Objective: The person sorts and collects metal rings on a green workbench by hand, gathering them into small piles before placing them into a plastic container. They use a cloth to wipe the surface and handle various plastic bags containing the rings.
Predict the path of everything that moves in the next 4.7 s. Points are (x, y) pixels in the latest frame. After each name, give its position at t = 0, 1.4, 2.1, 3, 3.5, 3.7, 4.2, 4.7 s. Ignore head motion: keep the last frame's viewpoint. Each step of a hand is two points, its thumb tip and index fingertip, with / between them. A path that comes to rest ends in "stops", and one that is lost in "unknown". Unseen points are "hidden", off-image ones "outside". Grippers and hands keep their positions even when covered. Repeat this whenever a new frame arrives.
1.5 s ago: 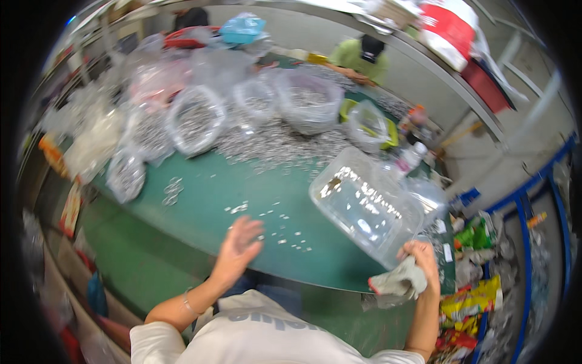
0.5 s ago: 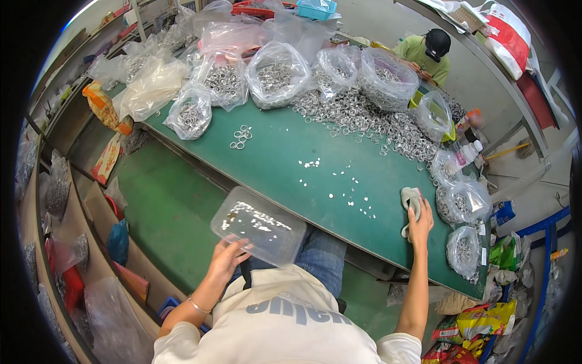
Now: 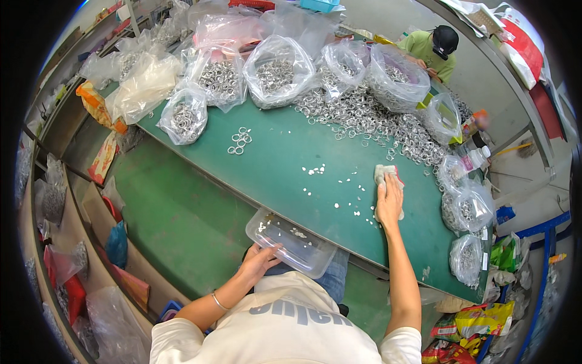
clear plastic container: (291, 242) (294, 244) (294, 243) (296, 242) (289, 240) (284, 237) (279, 235) (262, 231)
white work glove with red cuff: (387, 180) (308, 183) (350, 181) (323, 223) (334, 151) (304, 136) (284, 147) (280, 235)
right hand: (380, 185)/(387, 173) (326, 188)/(319, 179) (351, 194)/(358, 182) (340, 221)/(336, 214) (328, 161)/(336, 146) (307, 144)/(309, 129) (291, 160)/(281, 151) (298, 249)/(283, 240)

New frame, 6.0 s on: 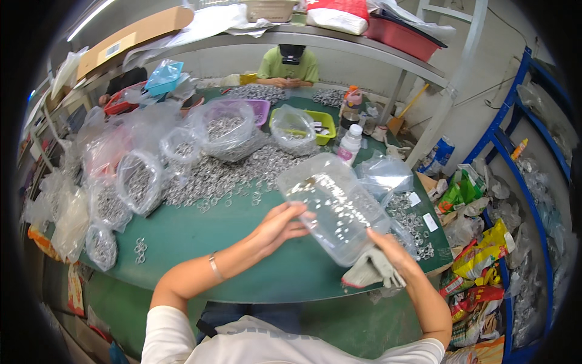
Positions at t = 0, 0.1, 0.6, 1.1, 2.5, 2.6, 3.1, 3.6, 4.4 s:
clear plastic container: (333, 207) (363, 188) (389, 149) (378, 160) (384, 151) (385, 150) hidden hidden hidden
white work glove with red cuff: (374, 270) (395, 251) (398, 178) (396, 182) hidden hidden hidden hidden hidden
left hand: (301, 205)/(306, 205) (338, 180)/(340, 184) (285, 197)/(274, 181) (247, 196)/(244, 178) (279, 181)/(276, 163) (280, 180)/(277, 163) (272, 194)/(275, 178) (273, 187)/(268, 168) (264, 201)/(258, 181)
right hand: (370, 227)/(359, 243) (395, 216)/(388, 226) (403, 160)/(399, 166) (398, 165)/(403, 171) (388, 167)/(388, 164) (386, 167)/(385, 163) (333, 165)/(333, 161) (279, 177)/(285, 167) (268, 188)/(275, 174)

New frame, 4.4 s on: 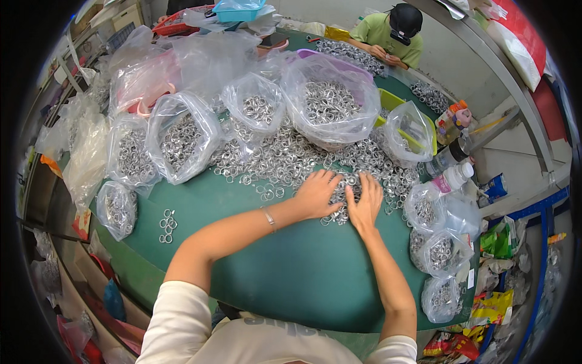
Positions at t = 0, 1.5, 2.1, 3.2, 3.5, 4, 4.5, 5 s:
thin silver metal ring: hidden hidden hidden (253, 269) (248, 275) (224, 276) (200, 247) hidden
thin silver metal ring: hidden hidden hidden (280, 279) (258, 282) (236, 281) (212, 250) hidden
left hand: (340, 204)/(341, 176) (261, 238)/(266, 216) (273, 246)/(285, 231) (239, 250)/(245, 234) (251, 284)/(253, 268) (236, 288)/(237, 275) (214, 256)/(210, 242) (237, 231)/(236, 221)
right hand: (348, 188)/(361, 174) (328, 249)/(345, 227) (354, 247)/(359, 240) (307, 250)/(307, 246) (261, 291)/(258, 284) (246, 284)/(242, 277) (281, 256)/(276, 248) (283, 256)/(283, 243)

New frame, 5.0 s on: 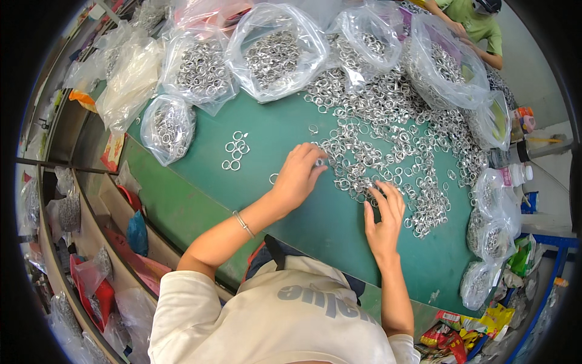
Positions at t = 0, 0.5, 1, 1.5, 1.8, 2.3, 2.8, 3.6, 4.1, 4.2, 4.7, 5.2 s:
chunky silver metal ring: hidden (362, 200) (462, 312) (479, 303) hidden hidden hidden hidden hidden hidden hidden hidden
left hand: (323, 167)/(325, 156) (353, 200)/(361, 182) (356, 191)/(365, 180) (330, 176)/(341, 164) (327, 173)/(339, 159) (329, 170)/(339, 158) (324, 167)/(334, 155) stops
right hand: (368, 204)/(373, 190) (356, 210)/(368, 192) (458, 309)/(465, 312) (476, 303)/(482, 302) (469, 303)/(477, 299) (467, 301)/(473, 302) (478, 295)/(483, 292) (480, 297)/(482, 298) (484, 297)/(484, 297) (480, 297)/(481, 298) (477, 290)/(478, 292) (488, 297)/(487, 297)

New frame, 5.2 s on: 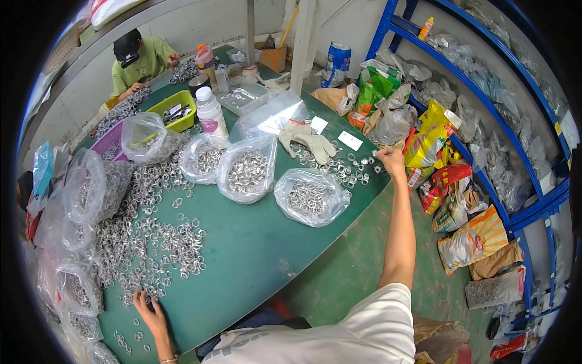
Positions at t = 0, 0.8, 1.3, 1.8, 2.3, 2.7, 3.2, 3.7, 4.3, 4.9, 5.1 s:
small clear bag of metal rings: (311, 197) (297, 199) stops
small bunch of silver rings: hidden hidden hidden hidden hidden hidden hidden hidden (182, 297) (187, 308) (187, 314)
left hand: (151, 301)/(144, 292) (148, 298)/(142, 290) (147, 298)/(141, 290) (148, 300)/(142, 293) (157, 299)/(148, 289) (183, 307)/(169, 291) (155, 307)/(145, 299) (158, 316)/(149, 309) (167, 320)/(165, 312) (180, 304)/(197, 303) (178, 303)/(188, 302)
right hand: (375, 154)/(376, 155) (306, 203)/(321, 183) (307, 195)/(316, 178) (344, 174)/(347, 169) (343, 157)/(343, 154) (198, 298)/(179, 282) (183, 266)/(173, 256) (174, 305)/(164, 297) (181, 299)/(176, 296) (180, 317)/(176, 311) (184, 302)/(174, 294)

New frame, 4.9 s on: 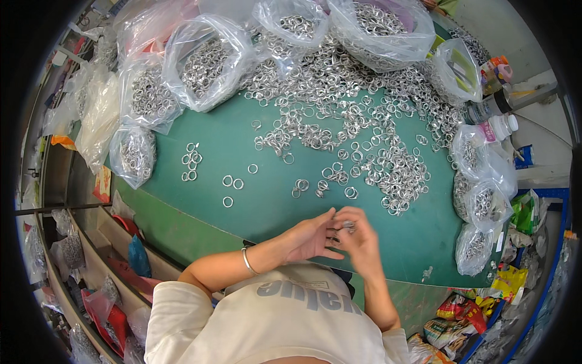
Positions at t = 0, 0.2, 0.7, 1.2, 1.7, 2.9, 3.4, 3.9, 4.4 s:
small bunch of silver rings: (346, 227) (330, 226) (337, 220) (345, 214) hidden hidden hidden hidden hidden
tangled cluster of silver rings: hidden hidden (384, 208) (383, 208) (379, 225) (376, 211) (410, 185) (452, 27) hidden
left hand: (332, 209)/(350, 226) (334, 208)/(345, 218) (366, 165)/(364, 159) (362, 208)/(366, 203) (370, 199)/(369, 201) (365, 206)/(370, 205) (338, 181)/(339, 177) (322, 175)/(324, 170) (370, 167)/(377, 158)
right hand: (338, 232)/(337, 220) (356, 222)/(358, 207) (392, 204)/(391, 200) (395, 207)/(387, 200) (385, 222)/(382, 213) (385, 211)/(388, 208) (401, 176)/(400, 176) (438, 14)/(436, 11) (386, 197)/(393, 182)

